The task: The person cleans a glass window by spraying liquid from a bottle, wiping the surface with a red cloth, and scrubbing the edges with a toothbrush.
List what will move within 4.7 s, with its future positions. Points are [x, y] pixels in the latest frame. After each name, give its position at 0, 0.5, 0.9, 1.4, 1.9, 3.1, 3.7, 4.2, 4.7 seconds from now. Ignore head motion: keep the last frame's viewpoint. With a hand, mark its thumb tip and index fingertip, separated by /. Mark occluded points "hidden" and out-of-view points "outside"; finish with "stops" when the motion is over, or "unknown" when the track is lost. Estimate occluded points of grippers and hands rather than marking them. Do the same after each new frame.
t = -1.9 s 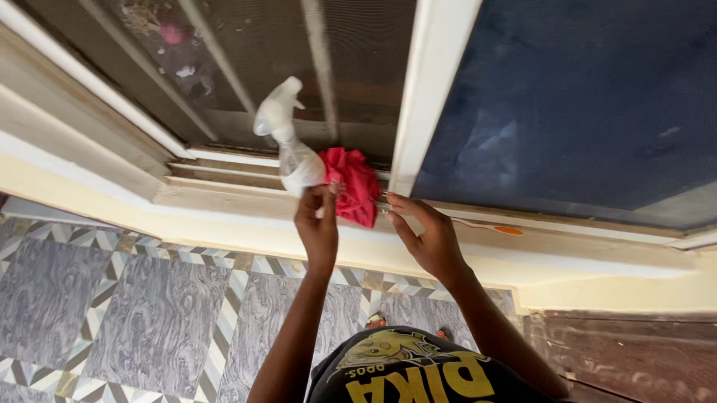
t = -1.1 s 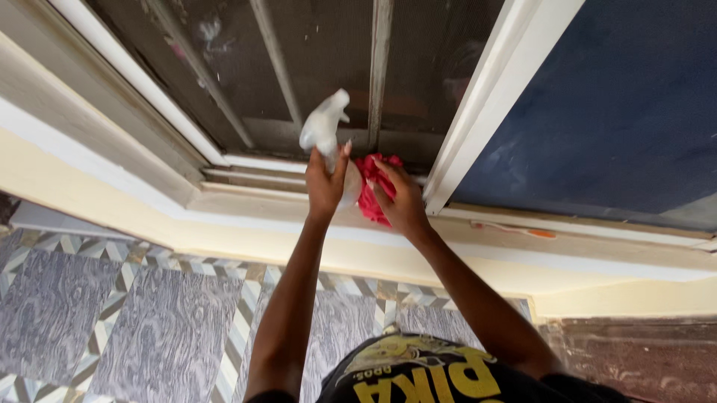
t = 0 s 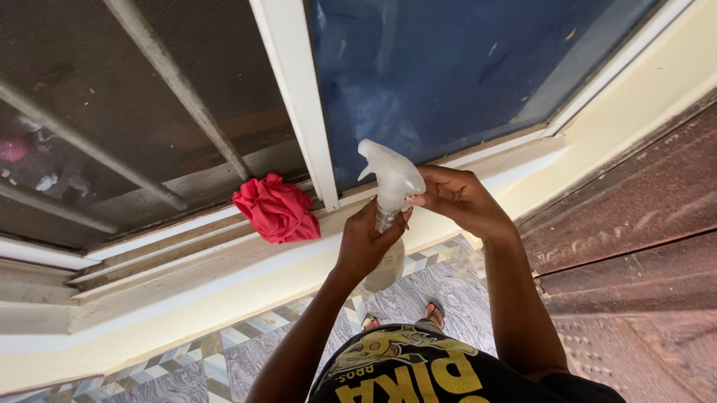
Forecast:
clear spray bottle with white trigger head: [387, 218] [425, 191] [442, 180] [439, 184] [453, 178] [444, 185] [441, 187] [442, 187] [450, 184]
left hand: [405, 219]/[400, 207] [438, 194]/[429, 177] [458, 177]/[447, 164] [461, 182]/[445, 155] [467, 177]/[451, 168] [463, 185]/[452, 171] [467, 183]/[456, 175] [465, 190]/[458, 177] [473, 183]/[464, 179]
right hand: [412, 200]/[399, 176] [436, 183]/[439, 159] [475, 139]/[454, 110] [483, 116]/[481, 97] [497, 137]/[465, 115] [475, 127]/[493, 137] [502, 132]/[481, 117] [500, 110]/[487, 92] [474, 125]/[478, 118]

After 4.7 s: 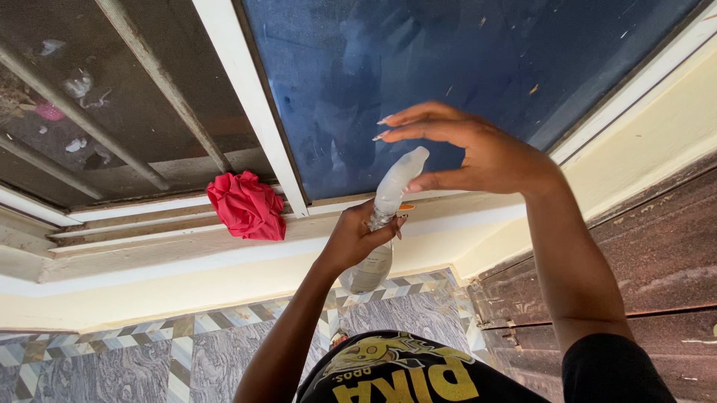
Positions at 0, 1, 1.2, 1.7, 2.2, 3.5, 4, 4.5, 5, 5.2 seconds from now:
left hand: [402, 222]/[399, 216] [400, 228]/[398, 221] [400, 228]/[396, 219] [398, 226]/[395, 222] [398, 222]/[394, 212] [388, 216]/[377, 199] [388, 211]/[378, 197] stops
right hand: [400, 169]/[411, 162] [426, 188]/[386, 166] [401, 195]/[404, 175] [390, 200]/[369, 170] [391, 190]/[380, 167] [400, 161]/[442, 179] [381, 165]/[375, 162] [385, 177]/[418, 176] [406, 182]/[367, 139] [384, 168]/[380, 162]

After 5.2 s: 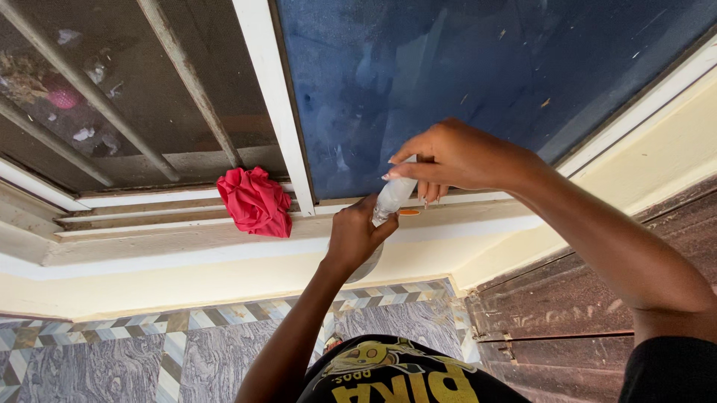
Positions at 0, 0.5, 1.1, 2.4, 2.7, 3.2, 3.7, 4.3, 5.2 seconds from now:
clear spray bottle with white trigger head: [379, 218] [380, 220] [382, 219] [394, 216] [396, 217] [424, 217] [425, 202] [430, 203] [427, 222]
left hand: [395, 217]/[385, 205] [396, 220]/[386, 205] [402, 216]/[397, 205] [413, 224]/[413, 207] [414, 227]/[406, 199] [436, 234]/[420, 218] [436, 213]/[418, 199] [443, 214]/[424, 191] [428, 173]/[417, 172]
right hand: [394, 176]/[390, 170] [402, 188]/[410, 175] [401, 202]/[409, 185] [371, 209]/[364, 203] [375, 216]/[374, 205] [404, 193]/[411, 172] [406, 168]/[410, 163] [421, 176]/[415, 145] [416, 207]/[426, 137]

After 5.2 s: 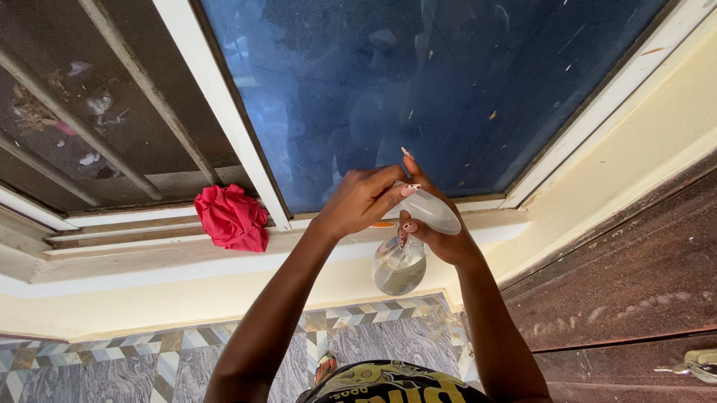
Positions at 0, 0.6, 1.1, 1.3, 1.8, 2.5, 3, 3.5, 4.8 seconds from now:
left hand: [412, 191]/[402, 190] [405, 176]/[406, 190] [404, 176]/[377, 225] [391, 178]/[382, 218] [410, 207]/[398, 198] [376, 164]/[392, 199] [372, 178]/[391, 206] [366, 176]/[383, 202] [504, 315]/[512, 337]
right hand: [401, 223]/[409, 157] [398, 229]/[402, 168] [395, 237]/[403, 181] [401, 232]/[409, 182] [403, 235]/[403, 181] [408, 226]/[418, 199] [403, 217]/[411, 205] [410, 213]/[416, 201] [396, 218]/[403, 205]

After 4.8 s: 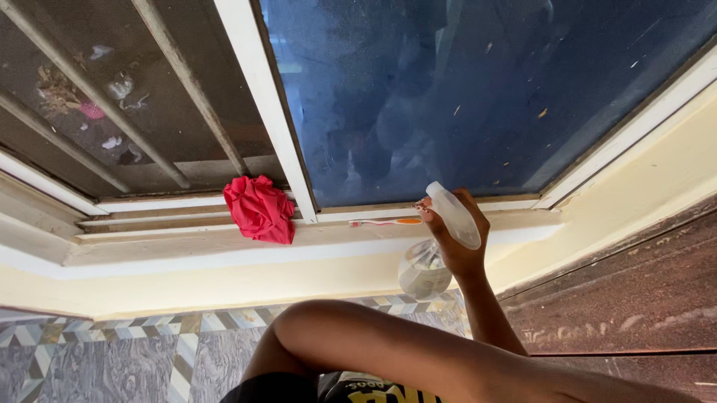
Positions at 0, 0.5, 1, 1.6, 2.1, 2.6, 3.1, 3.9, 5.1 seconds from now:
clear spray bottle with white trigger head: [438, 242] [439, 241] [456, 237] [447, 247] [454, 256] [449, 254] [438, 238] [443, 229] [432, 226]
left hand: [537, 318]/[543, 340] [568, 332]/[571, 343] [504, 222]/[502, 231] [446, 185]/[427, 205] [464, 197]/[437, 223] [450, 190]/[401, 227] [406, 167]/[447, 180] [399, 168]/[433, 169] [458, 240]/[443, 223]
right hand: [424, 211]/[432, 199] [425, 211]/[431, 199] [442, 216]/[445, 196] [431, 222]/[445, 208] [443, 228]/[457, 205] [425, 233]/[441, 212] [423, 209]/[437, 200] [436, 195]/[437, 185] [454, 177]/[423, 164]

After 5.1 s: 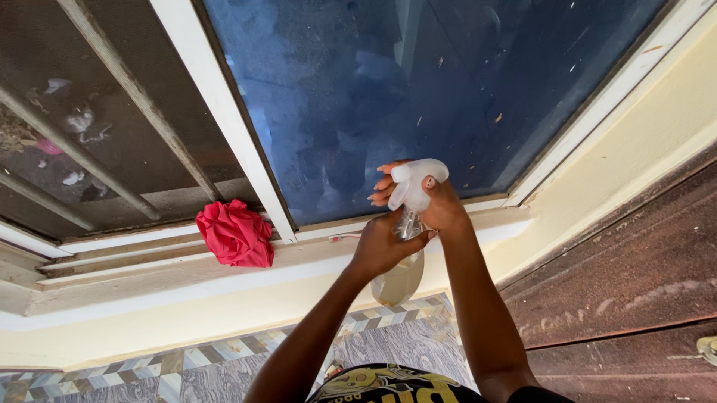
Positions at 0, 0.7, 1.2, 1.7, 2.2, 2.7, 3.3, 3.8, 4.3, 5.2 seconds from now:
clear spray bottle with white trigger head: [408, 229] [414, 220] [411, 222] [409, 222] [414, 211] [418, 217] [417, 231] [417, 229] [412, 213] [419, 183]
left hand: [433, 240]/[418, 226] [426, 222]/[406, 205] [424, 222]/[402, 201] [420, 226]/[398, 212] [420, 217]/[406, 190] [427, 225]/[415, 204] [428, 244]/[434, 229] [427, 248]/[433, 227] [421, 227]/[426, 218] [358, 207]/[399, 218]
right hand: [420, 180]/[391, 171] [418, 202]/[403, 166] [406, 193]/[402, 171] [418, 189]/[408, 177] [391, 178]/[411, 166] [387, 192]/[411, 170] [396, 203]/[398, 191] [405, 195]/[407, 192] [398, 166]/[404, 182] [419, 119]/[413, 127]

